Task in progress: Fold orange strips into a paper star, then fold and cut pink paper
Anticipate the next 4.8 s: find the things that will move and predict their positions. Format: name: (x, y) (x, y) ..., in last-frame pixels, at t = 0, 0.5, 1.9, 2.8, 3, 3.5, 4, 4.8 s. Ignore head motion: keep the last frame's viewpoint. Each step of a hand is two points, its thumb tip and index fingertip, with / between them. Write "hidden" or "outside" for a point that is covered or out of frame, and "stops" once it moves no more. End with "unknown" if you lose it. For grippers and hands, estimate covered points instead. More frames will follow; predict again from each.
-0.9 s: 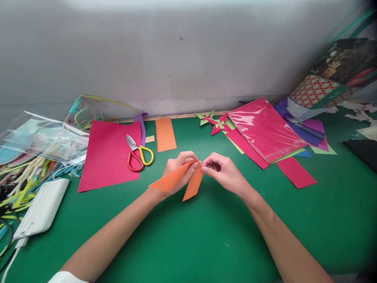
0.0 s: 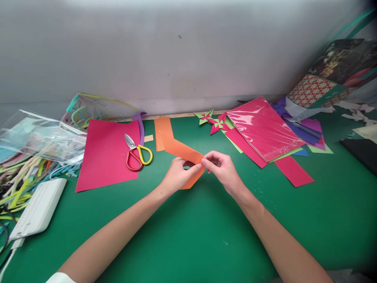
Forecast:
folded orange paper strip: (192, 158) (192, 158) (188, 154) (194, 160) (192, 158) (186, 187) (194, 166) (198, 153)
left hand: (204, 164)/(205, 163) (204, 164)/(204, 162) (198, 159)/(195, 164) (206, 167)/(202, 173) (204, 164)/(203, 167) (193, 167)/(199, 168) (194, 171)/(200, 172) (198, 162)/(197, 162)
right hand: (201, 160)/(203, 163) (201, 160)/(201, 162) (198, 163)/(203, 173) (203, 160)/(209, 171) (206, 155)/(210, 169) (199, 164)/(201, 175) (204, 155)/(204, 167) (204, 155)/(199, 166)

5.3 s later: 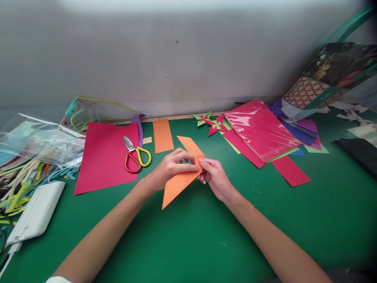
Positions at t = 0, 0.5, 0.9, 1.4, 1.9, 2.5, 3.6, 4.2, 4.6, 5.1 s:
folded orange paper strip: (188, 173) (189, 171) (193, 160) (194, 158) (197, 149) (197, 147) (187, 177) (187, 176) (194, 160) (197, 155)
left hand: (189, 168)/(200, 170) (193, 174)/(197, 174) (194, 172)/(194, 169) (194, 174)/(194, 171) (195, 163)/(196, 158) (195, 158)/(193, 160) (195, 175)/(192, 175) (196, 175)/(193, 169) (195, 181)/(193, 181) (197, 173)/(192, 167)
right hand: (200, 158)/(198, 170) (198, 160)/(199, 172) (197, 162)/(198, 164) (196, 165)/(196, 163) (198, 161)/(199, 159) (197, 161)/(199, 158) (196, 170)/(199, 167) (194, 172)/(194, 169) (192, 171)/(191, 168) (196, 165)/(196, 161)

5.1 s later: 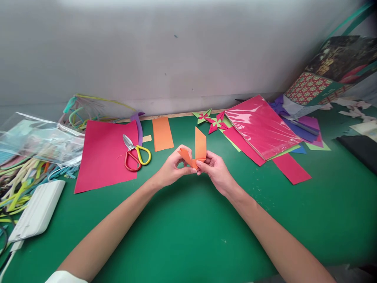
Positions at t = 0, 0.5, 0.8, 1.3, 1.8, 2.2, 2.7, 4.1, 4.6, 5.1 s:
folded orange paper strip: (197, 153) (195, 151) (198, 150) (197, 147) (197, 147) (195, 144) (187, 170) (196, 144) (194, 145) (192, 146)
left hand: (198, 171)/(192, 165) (199, 163)/(197, 158) (197, 160)/(197, 159) (195, 161)/(195, 158) (195, 160)/(195, 158) (195, 158)/(194, 157) (194, 172)/(190, 166) (194, 157)/(191, 158) (193, 157)/(190, 158) (191, 157)/(188, 158)
right hand: (197, 162)/(196, 158) (195, 161)/(197, 160) (198, 158)/(198, 158) (196, 161)/(193, 163) (196, 163)/(193, 165) (196, 162)/(193, 164) (194, 169)/(193, 173) (196, 161)/(194, 162) (193, 163)/(191, 163) (191, 164)/(189, 163)

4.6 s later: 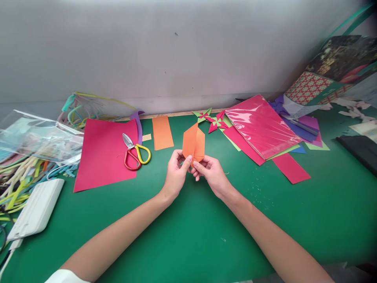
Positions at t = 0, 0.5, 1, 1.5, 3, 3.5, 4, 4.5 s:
folded orange paper strip: (194, 144) (192, 145) (192, 146) (190, 148) (188, 148) (196, 143) stops
left hand: (192, 156)/(190, 157) (190, 156)/(187, 157) (190, 156)/(185, 156) (193, 152)/(193, 154) (190, 150)/(191, 154) (196, 158)/(197, 160) (195, 159)/(196, 160) (195, 160)/(194, 162)
right hand: (193, 162)/(191, 162) (191, 163)/(189, 162) (190, 165)/(188, 164) (189, 168)/(190, 170) (190, 170)/(189, 172) (195, 164)/(193, 164) (193, 165)/(192, 166) (191, 166)/(192, 172)

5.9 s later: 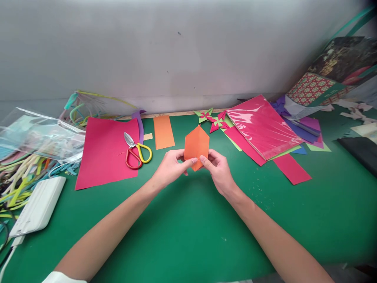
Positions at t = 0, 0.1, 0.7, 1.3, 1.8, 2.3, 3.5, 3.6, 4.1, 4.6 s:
left hand: (198, 159)/(199, 158) (198, 159)/(200, 158) (200, 160)/(201, 157) (201, 160)/(201, 157) (201, 161)/(201, 158) (196, 157)/(194, 156) (194, 156)/(186, 164) (194, 155)/(187, 164) (194, 159)/(195, 163) (197, 163)/(197, 168)
right hand: (201, 156)/(197, 155) (201, 156)/(198, 155) (202, 155)/(199, 158) (202, 155)/(199, 157) (202, 156)/(200, 157) (190, 166)/(190, 168) (194, 162)/(194, 163) (194, 163)/(194, 163) (192, 166)/(192, 166) (191, 168)/(191, 167)

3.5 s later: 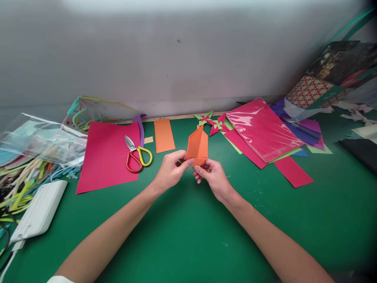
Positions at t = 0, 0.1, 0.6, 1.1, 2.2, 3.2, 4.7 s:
folded orange paper strip: (197, 148) (197, 147) (192, 149) (191, 150) (195, 167) (195, 179) (190, 151)
left hand: (194, 159)/(187, 167) (194, 159)/(187, 167) (194, 162)/(195, 166) (197, 166)/(197, 172) (188, 151)/(193, 150) (192, 159)/(197, 155) (187, 159)/(194, 162)
right hand: (195, 165)/(194, 166) (195, 166)/(194, 167) (193, 169)/(192, 169) (191, 171)/(192, 170) (205, 160)/(200, 153) (201, 161)/(200, 163) (215, 154)/(202, 157)

